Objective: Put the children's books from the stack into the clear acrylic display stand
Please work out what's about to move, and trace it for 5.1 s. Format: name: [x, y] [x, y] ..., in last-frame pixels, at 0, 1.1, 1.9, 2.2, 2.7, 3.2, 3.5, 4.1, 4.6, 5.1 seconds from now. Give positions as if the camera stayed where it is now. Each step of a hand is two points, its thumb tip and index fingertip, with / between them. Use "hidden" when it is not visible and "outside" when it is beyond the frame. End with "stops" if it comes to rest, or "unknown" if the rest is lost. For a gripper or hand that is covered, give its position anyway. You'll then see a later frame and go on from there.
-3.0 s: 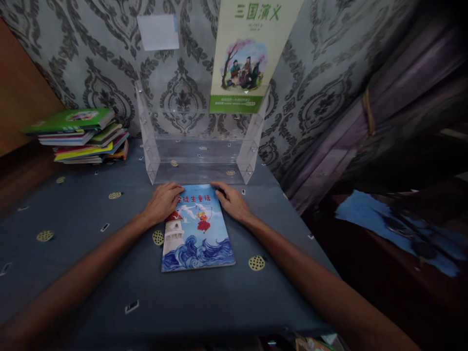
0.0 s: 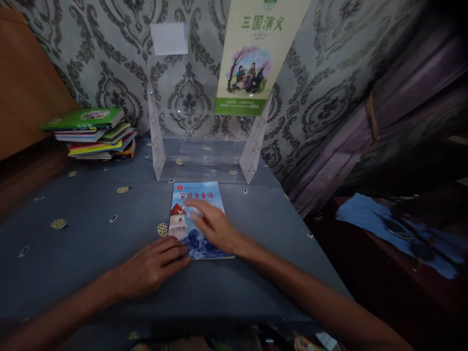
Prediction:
blue fairy tale book: [199, 217] [198, 218] [159, 209] [159, 210] [159, 211] [159, 213] [159, 216] [161, 225] [157, 219] [159, 218]
left hand: [175, 262]/[191, 262] [175, 218]/[179, 207] [191, 217]/[186, 208] [195, 218]/[190, 213] [192, 215]/[188, 214] [192, 219]/[187, 215] [158, 203]/[159, 195] [144, 215]/[141, 212] [146, 203]/[142, 205] [137, 258]/[150, 215]
right hand: [193, 216]/[182, 205] [214, 220]/[210, 207] [205, 207]/[198, 203] [211, 200]/[205, 196] [210, 201]/[204, 196] [205, 210]/[198, 205] [205, 213]/[198, 209] [196, 199]/[188, 197] [191, 196]/[183, 192] [190, 203]/[181, 197]

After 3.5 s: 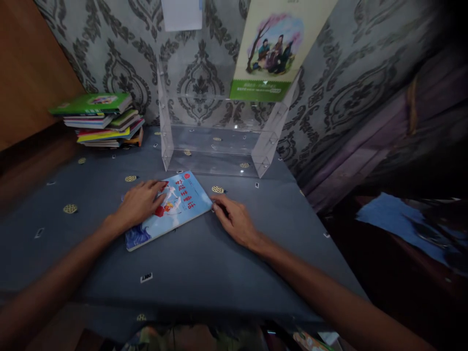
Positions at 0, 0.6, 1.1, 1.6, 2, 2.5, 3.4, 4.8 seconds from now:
left hand: [166, 193]/[167, 185] [153, 204]/[149, 201] [154, 192]/[150, 195] [145, 247]/[158, 205] [146, 241]/[162, 212] [169, 246]/[174, 230] [166, 249]/[170, 233] [160, 198]/[158, 185]
right hand: [215, 206]/[207, 201] [205, 192]/[197, 189] [200, 187]/[191, 184] [198, 195]/[190, 188] [198, 197]/[189, 189] [194, 214]/[185, 205] [186, 248]/[173, 245] [188, 197]/[191, 182]

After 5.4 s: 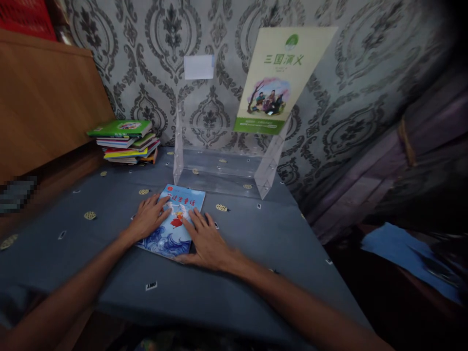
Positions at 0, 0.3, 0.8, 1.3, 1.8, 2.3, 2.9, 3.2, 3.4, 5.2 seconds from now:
blue fairy tale book: [174, 218] [172, 218] [174, 219] [206, 195] [211, 197] [211, 201] [211, 201] [210, 202] [213, 200] [276, 53]
left hand: [169, 209]/[169, 198] [166, 202]/[166, 194] [163, 199]/[163, 195] [187, 172]/[189, 175] [195, 188]/[191, 196] [202, 209]/[203, 206] [202, 209]/[201, 208] [200, 207]/[196, 204] [207, 203]/[202, 198] [274, 67]/[256, 69]
right hand: [172, 262]/[179, 218] [173, 263]/[180, 219] [190, 233]/[192, 208] [229, 200]/[227, 190] [235, 206]/[231, 203] [232, 214]/[227, 210] [231, 216]/[226, 205] [231, 216]/[227, 204] [234, 212]/[229, 201] [303, 75]/[293, 80]

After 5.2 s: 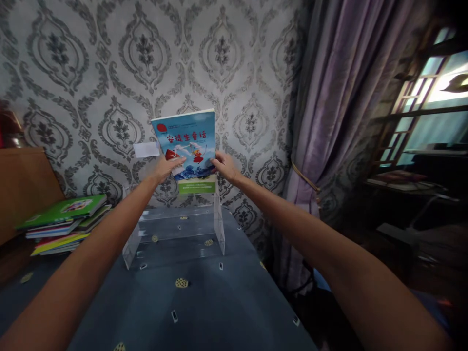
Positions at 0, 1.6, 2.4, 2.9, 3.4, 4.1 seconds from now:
blue fairy tale book: [189, 149] [194, 166] stops
right hand: [210, 159]/[206, 161] [213, 167]/[211, 170] unknown

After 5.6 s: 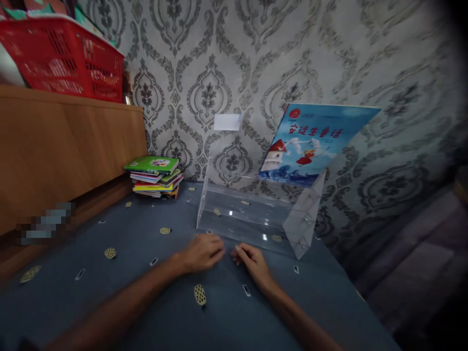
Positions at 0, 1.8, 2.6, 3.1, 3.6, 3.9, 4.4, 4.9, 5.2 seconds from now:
bright green book with a cartoon picture: [154, 164] [155, 165] [151, 176] [151, 207] [151, 241] [149, 245] [161, 275] [197, 298] [200, 298]
left hand: [221, 248]/[217, 252] [163, 177]/[164, 174] [156, 186]/[160, 175] [145, 231]/[157, 214] [150, 218]/[148, 210] [152, 219]/[152, 213] [175, 240]/[176, 229] [207, 253]/[209, 241] [204, 246]/[208, 238]

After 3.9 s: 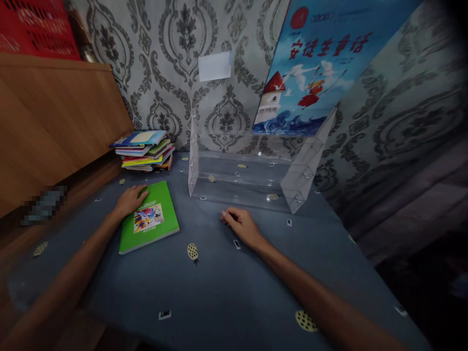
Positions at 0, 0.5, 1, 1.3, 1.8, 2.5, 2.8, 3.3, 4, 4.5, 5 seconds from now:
bright green book with a cartoon picture: [148, 215] [159, 239] [192, 254] [194, 254] [193, 255] [194, 257] [192, 255] stops
left hand: [147, 192]/[147, 187] [169, 208]/[171, 199] [201, 216]/[203, 205] [197, 210]/[202, 203] [180, 203]/[187, 200] [182, 204]/[188, 200] [184, 206]/[190, 204] [192, 212]/[195, 207] [214, 222]/[221, 211] stops
right hand: [222, 213]/[223, 223] [221, 213]/[223, 223] [228, 211]/[227, 217] [227, 213]/[225, 217] [200, 227]/[196, 227] [185, 230]/[181, 213] [206, 230]/[203, 213] [214, 231]/[212, 213] [215, 229]/[216, 207] stops

